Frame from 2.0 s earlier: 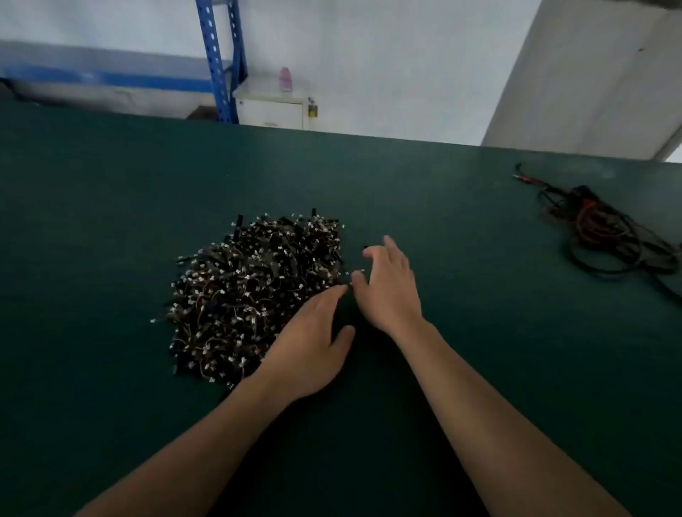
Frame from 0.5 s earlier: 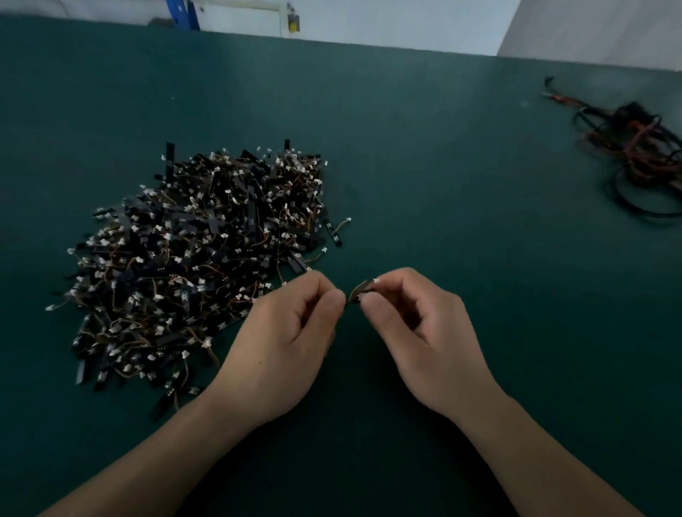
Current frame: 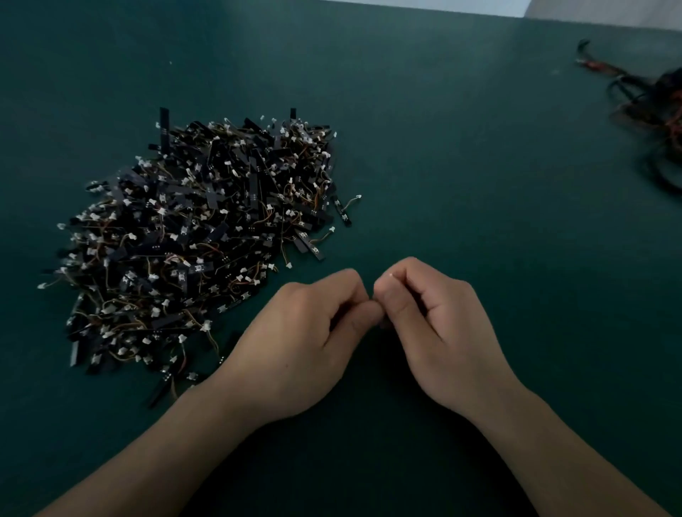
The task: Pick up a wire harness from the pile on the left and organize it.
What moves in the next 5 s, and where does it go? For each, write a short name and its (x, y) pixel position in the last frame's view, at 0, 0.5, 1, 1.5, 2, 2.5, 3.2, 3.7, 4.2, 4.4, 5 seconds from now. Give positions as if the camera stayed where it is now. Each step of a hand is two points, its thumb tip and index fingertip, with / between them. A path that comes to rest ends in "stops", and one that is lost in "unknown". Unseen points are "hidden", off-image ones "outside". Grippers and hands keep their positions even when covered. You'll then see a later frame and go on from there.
black strip wire harness with white plug: (379, 298) (379, 302) (372, 311) (371, 315) (372, 312) (402, 296) (618, 325) stops
black strip wire harness with white plug: hidden hidden hidden hidden hidden hidden (341, 279) (365, 322) (385, 301) (388, 300) (383, 310)
left hand: (378, 296)/(360, 323) (363, 304)/(353, 327) (355, 310)/(346, 331) (353, 314)/(344, 333) (351, 310)/(345, 330) (348, 289)/(366, 298) (318, 293)/(316, 263) (347, 314)/(349, 310) (363, 302)/(375, 300) (373, 303)/(373, 328) (365, 309)/(352, 350)
right hand: (382, 275)/(381, 310) (393, 293)/(392, 330) (389, 303)/(388, 333) (382, 310)/(387, 341) (385, 310)/(391, 341) (417, 303)/(415, 361) (393, 298)/(373, 295) (412, 296)/(392, 293) (404, 298)/(385, 315) (409, 293)/(391, 320) (396, 304)/(409, 348)

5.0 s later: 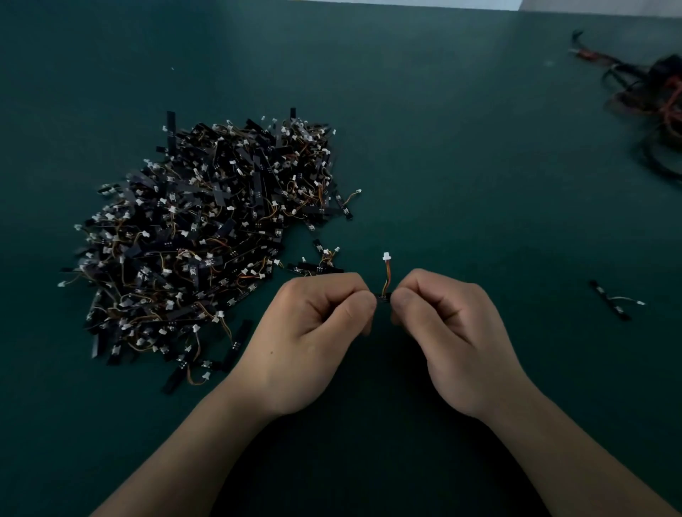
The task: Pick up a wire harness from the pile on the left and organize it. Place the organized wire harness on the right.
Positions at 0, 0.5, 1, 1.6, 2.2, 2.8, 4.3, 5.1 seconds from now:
black strip wire harness with white plug: (385, 295) (386, 299) (386, 303) (381, 319) (652, 305) hidden hidden hidden
black strip wire harness with white plug: hidden hidden hidden hidden hidden (348, 285) (397, 284) (375, 294)
left hand: (368, 294)/(357, 334) (370, 298)/(354, 338) (369, 300)/(344, 337) (361, 306)/(333, 343) (338, 283)/(353, 265) (336, 281)/(344, 266) (357, 283)/(364, 269) (352, 282)/(357, 314)
right hand: (397, 288)/(410, 329) (399, 291)/(414, 331) (399, 295)/(412, 333) (390, 320)/(414, 363) (422, 275)/(397, 247) (399, 285)/(387, 272) (411, 270)/(424, 315) (392, 282)/(389, 319)

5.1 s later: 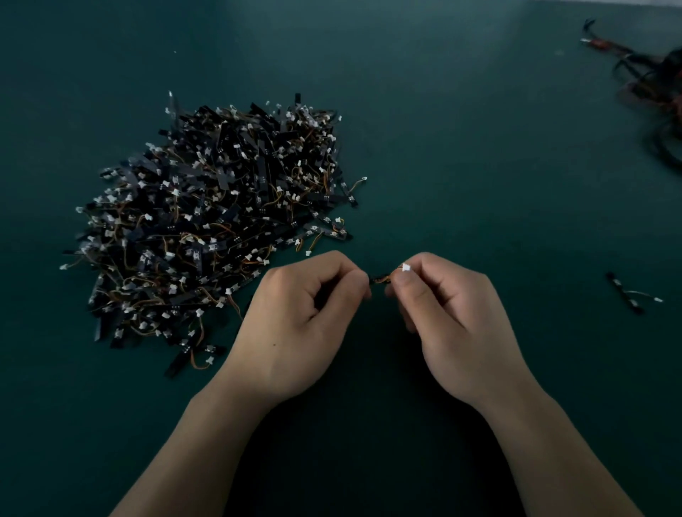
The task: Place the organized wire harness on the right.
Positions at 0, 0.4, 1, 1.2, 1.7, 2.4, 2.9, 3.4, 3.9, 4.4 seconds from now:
black strip wire harness with white plug: (382, 280) (382, 284) (383, 287) (376, 286) (374, 291) (386, 303) (441, 250) (624, 309) stops
black strip wire harness with white plug: hidden hidden hidden hidden hidden hidden hidden (352, 251) (348, 270) (357, 267)
left hand: (358, 268)/(362, 300) (360, 275)/(365, 304) (358, 278)/(351, 312) (352, 275)/(350, 314) (351, 289)/(339, 319) (369, 287)/(366, 318) (346, 258)/(356, 223) (333, 284)/(341, 258) (343, 283)/(339, 251) (357, 270)/(362, 263)
right hand: (399, 268)/(395, 305) (395, 278)/(400, 312) (400, 282)/(408, 317) (390, 293)/(388, 312) (396, 285)/(392, 316) (395, 305)/(439, 341) (431, 273)/(416, 315) (400, 269)/(388, 269) (412, 282)/(400, 291) (431, 263)/(399, 283)

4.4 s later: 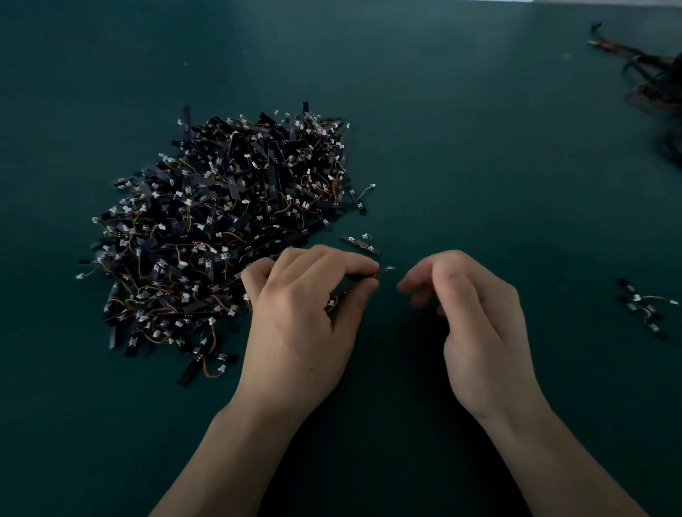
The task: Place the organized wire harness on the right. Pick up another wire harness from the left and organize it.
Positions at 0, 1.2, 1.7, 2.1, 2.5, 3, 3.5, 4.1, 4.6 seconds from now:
black strip wire harness with white plug: (368, 275) (437, 248) (406, 281) (404, 280) (400, 293) (397, 299) (388, 302) (543, 289) (543, 289)
black strip wire harness with white plug: (360, 244) (360, 244) (360, 244) (360, 244) (360, 244) (360, 244) (360, 244) (360, 244) (376, 251)
left hand: (368, 277)/(372, 271) (379, 294)/(379, 319) (368, 270)/(393, 313) (354, 261)/(383, 294) (382, 284)/(369, 326) (381, 292)/(365, 330) (375, 292)/(354, 332) (388, 295)/(376, 233) (399, 306)/(383, 269)
right hand: (442, 270)/(410, 291) (450, 266)/(437, 292) (426, 284)/(427, 320) (424, 286)/(426, 318) (415, 287)/(414, 325) (412, 292)/(416, 333) (402, 303)/(409, 344) (424, 277)/(394, 252) (433, 269)/(415, 264)

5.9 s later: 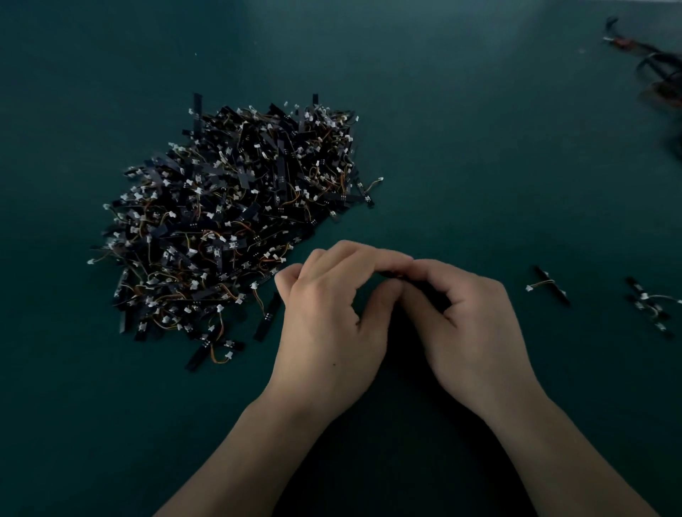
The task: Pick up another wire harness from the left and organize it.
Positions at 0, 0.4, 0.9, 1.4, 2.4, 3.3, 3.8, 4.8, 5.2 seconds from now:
black strip wire harness with white plug: (396, 276) (398, 283) (412, 282) (443, 295) (407, 276) (402, 272) (403, 274) (424, 272) (607, 342)
black strip wire harness with white plug: hidden hidden hidden (347, 268) (332, 237) (332, 237) (332, 237) (362, 268) (373, 278)
left hand: (387, 281)/(407, 262) (377, 273)/(388, 257) (389, 287)/(402, 268) (400, 292)/(374, 318) (395, 283)/(396, 295) (385, 269)/(395, 286) (387, 273)/(398, 286) (360, 257)/(367, 232) (352, 297)/(366, 266)
right hand: (397, 284)/(378, 270) (383, 302)/(378, 264) (423, 274)/(411, 284) (441, 268)/(448, 292) (422, 261)/(418, 297) (410, 276)/(408, 297) (413, 275)/(410, 297) (422, 281)/(427, 332) (446, 256)/(411, 261)

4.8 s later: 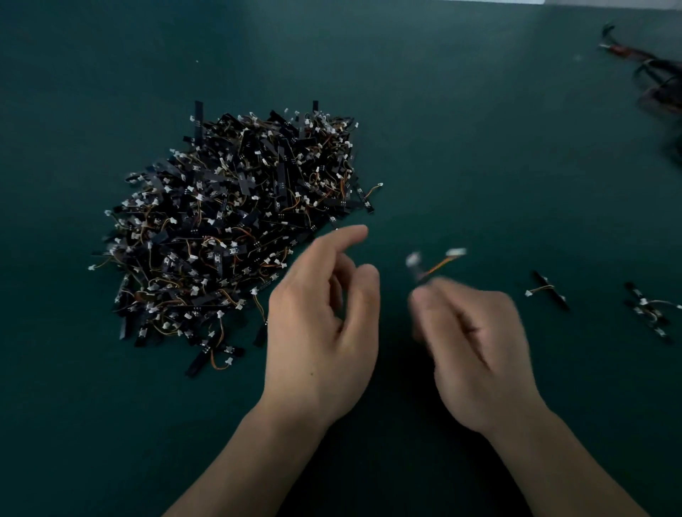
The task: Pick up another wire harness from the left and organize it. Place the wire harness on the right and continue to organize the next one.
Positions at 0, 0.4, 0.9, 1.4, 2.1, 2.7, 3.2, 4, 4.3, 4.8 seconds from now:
black strip wire harness with white plug: (423, 278) (606, 349) stops
black strip wire harness with white plug: (362, 273) (373, 284) hidden hidden (402, 279) (402, 287) (401, 285) (628, 359) stops
left hand: (360, 263)/(366, 238) (352, 302)/(366, 271) (360, 292)/(375, 287) (375, 280)/(390, 279) (383, 274)/(381, 313) (384, 282)/(363, 325) (379, 277)/(368, 318) (359, 275)/(339, 233) (336, 300)/(342, 256) (340, 290)/(342, 289)
right hand: (422, 287)/(426, 338) (446, 262)/(410, 267) (419, 276)/(405, 262) (394, 286)/(387, 295) (423, 277)/(417, 298) (417, 286)/(418, 306) (416, 284)/(420, 306) (487, 264)/(446, 253) (436, 272)/(409, 269) (436, 269)/(410, 271)

